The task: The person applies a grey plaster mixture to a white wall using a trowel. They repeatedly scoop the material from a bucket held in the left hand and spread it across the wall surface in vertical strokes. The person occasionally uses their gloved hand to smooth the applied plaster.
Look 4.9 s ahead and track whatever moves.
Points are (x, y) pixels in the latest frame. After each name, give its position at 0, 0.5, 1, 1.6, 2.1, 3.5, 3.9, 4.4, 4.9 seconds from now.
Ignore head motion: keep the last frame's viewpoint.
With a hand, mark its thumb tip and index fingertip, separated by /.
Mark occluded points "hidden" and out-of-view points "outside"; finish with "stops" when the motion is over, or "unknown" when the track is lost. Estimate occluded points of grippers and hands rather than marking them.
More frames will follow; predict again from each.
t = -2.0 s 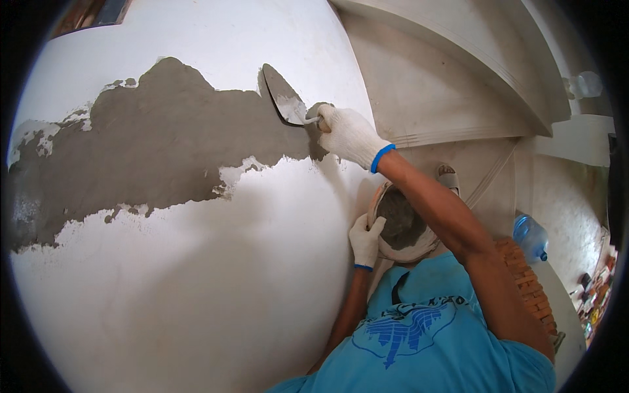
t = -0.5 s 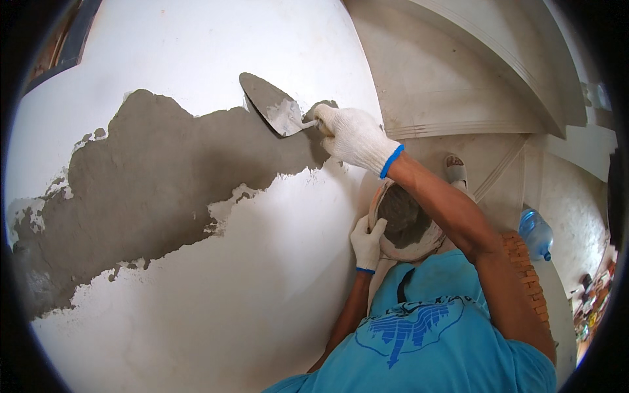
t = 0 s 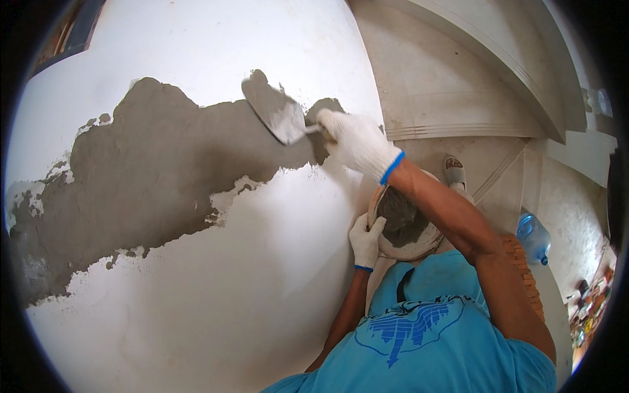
metal trowel with wooden handle: (285, 121) (293, 120) (296, 125) (300, 168) (284, 162) (317, 182) (310, 187) (300, 191) (322, 158)
left hand: (382, 218)/(378, 214) (382, 219)/(379, 214) (383, 219)/(379, 214) (382, 218)/(378, 212) (384, 218)/(380, 211) (385, 217)/(376, 226) (385, 215)/(377, 225) (379, 214)/(376, 219) (387, 220)/(379, 227)
right hand: (331, 139)/(329, 130) (337, 143)/(336, 135) (336, 146)/(338, 139) (335, 189)/(337, 177) (326, 187)/(326, 171) (356, 204)/(354, 190) (350, 204)/(347, 191) (341, 206)/(338, 194) (352, 186)/(355, 175)

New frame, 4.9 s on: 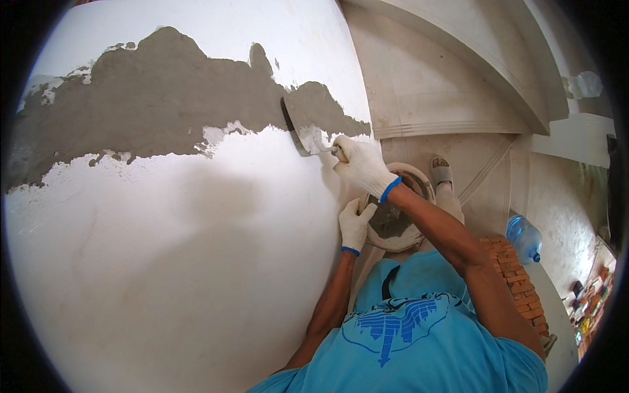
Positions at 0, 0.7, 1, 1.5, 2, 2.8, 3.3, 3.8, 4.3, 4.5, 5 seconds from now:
metal trowel with wooden handle: (310, 135) (294, 139) (301, 138) (300, 150) (282, 184) (252, 166) (232, 91) (222, 103) (293, 156) (355, 139) (476, 183)
round plaster-stained bucket: (397, 209) (395, 208) (395, 209) (397, 210) (399, 207) (400, 203) (398, 199) (397, 198) (397, 199) (398, 195) (402, 192)
left hand: (373, 204)/(366, 212) (373, 206)/(370, 209) (373, 207)/(369, 205) (374, 207)/(369, 209) (371, 201)/(371, 201) (368, 193)/(367, 199) (374, 196)/(373, 197) (375, 196)/(374, 198) (375, 193)/(372, 200) (374, 193)/(371, 198) (378, 188)/(374, 194)
right hand: (339, 163)/(341, 152) (329, 165)/(329, 152) (334, 162)/(332, 150) (332, 172)/(331, 159) (323, 195)/(319, 182) (297, 180)/(294, 166) (282, 119)/(276, 101) (270, 121)/(268, 107) (338, 175)/(328, 156) (379, 161)/(379, 137) (475, 203)/(479, 196)

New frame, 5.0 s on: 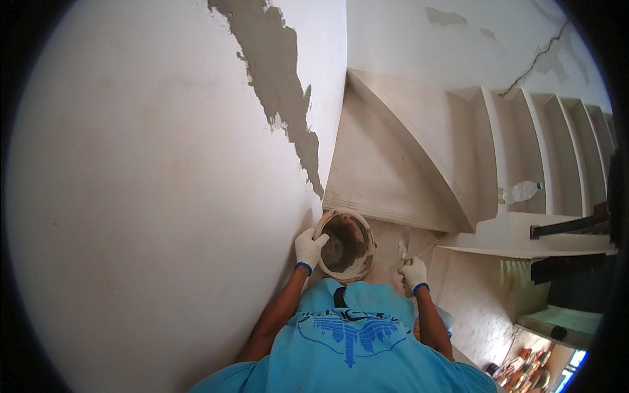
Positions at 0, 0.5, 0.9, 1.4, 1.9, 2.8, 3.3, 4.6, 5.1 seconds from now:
metal trowel with wooden handle: (404, 254) (341, 167) (313, 134) (305, 127) (304, 126) (301, 129) (310, 136) (299, 150) (299, 156)
left hand: (326, 236)/(320, 240) (323, 239)/(319, 242) (321, 239)/(316, 245) (320, 240)/(317, 244) (321, 239)/(319, 240) (319, 242)/(316, 244) (319, 243)/(315, 245) (314, 246)/(313, 245) (309, 249)/(310, 246)
right hand: (401, 269)/(405, 265) (349, 206)/(358, 184) (323, 175)/(327, 153) (314, 164)/(321, 144) (317, 165)/(323, 144) (309, 171)/(315, 153) (319, 175)/(326, 157) (310, 192)/(316, 170) (310, 196)/(315, 176)

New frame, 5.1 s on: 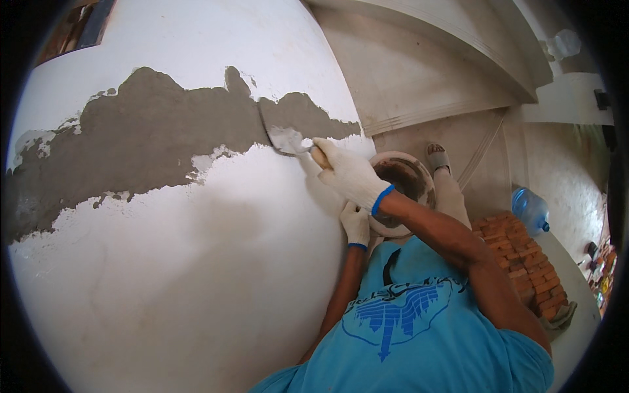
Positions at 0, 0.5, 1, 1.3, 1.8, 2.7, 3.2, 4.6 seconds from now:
metal trowel with wooden handle: (285, 136) (292, 138) (290, 140) (319, 141) (320, 139) (310, 144) (307, 141) (320, 136)
right hand: (323, 169)/(317, 142) (331, 171)/(324, 145) (327, 174)/(323, 144) (346, 169)/(348, 157) (350, 167)/(347, 152) (341, 178)/(345, 165) (331, 165)/(341, 164) (351, 166)/(350, 153)

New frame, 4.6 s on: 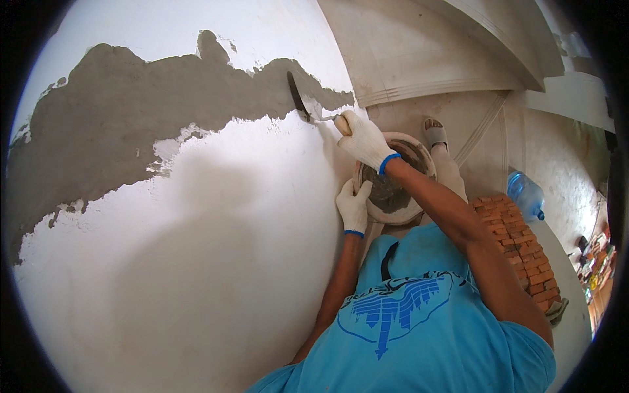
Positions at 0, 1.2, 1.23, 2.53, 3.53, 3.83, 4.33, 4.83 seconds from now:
metal trowel with wooden handle: (311, 106) (294, 135) (293, 144) (306, 161) (317, 138) (316, 152) (314, 164) (335, 165)
left hand: (368, 182)/(366, 184) (364, 184)/(362, 180) (363, 183)/(361, 179) (357, 183)/(357, 174) (358, 187)/(357, 178) (355, 186)/(357, 176) (352, 186)/(358, 178) (367, 182)/(366, 182)
right hand: (345, 140)/(345, 126) (338, 159)/(334, 144) (339, 166)/(334, 151) (343, 191)/(344, 176) (335, 177)/(343, 166) (345, 192)/(349, 177) (344, 211)/(346, 195) (376, 210)/(370, 191)

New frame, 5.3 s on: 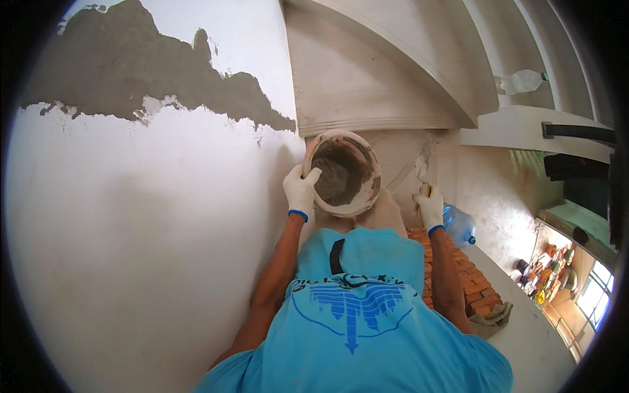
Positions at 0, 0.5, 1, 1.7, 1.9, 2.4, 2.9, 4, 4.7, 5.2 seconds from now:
metal trowel with wooden handle: (423, 169) (423, 210) (417, 169) (370, 144) (381, 139) (391, 134) (392, 130) (403, 149) (403, 133) (382, 114)
round plaster-stained bucket: (341, 173) (349, 162) (359, 148) (376, 137) (381, 137) (398, 131) (400, 125) (394, 131) (390, 121) (369, 100)
left hand: (317, 170)/(315, 171) (330, 149)/(322, 150) (336, 129)/(327, 126) (343, 121)/(336, 108) (345, 123)/(339, 107) (364, 122)/(354, 104) (363, 119)/(352, 107) (360, 125)/(353, 120) (355, 131)/(351, 130) (337, 105)/(332, 112)
right hand: (416, 195)/(420, 188) (416, 228)/(417, 223) (430, 225)/(436, 187) (402, 179)/(393, 157) (418, 178)/(409, 157) (417, 178)/(417, 155) (417, 171)/(410, 146) (441, 139)/(435, 131) (442, 118)/(437, 113) (411, 96)/(404, 92)

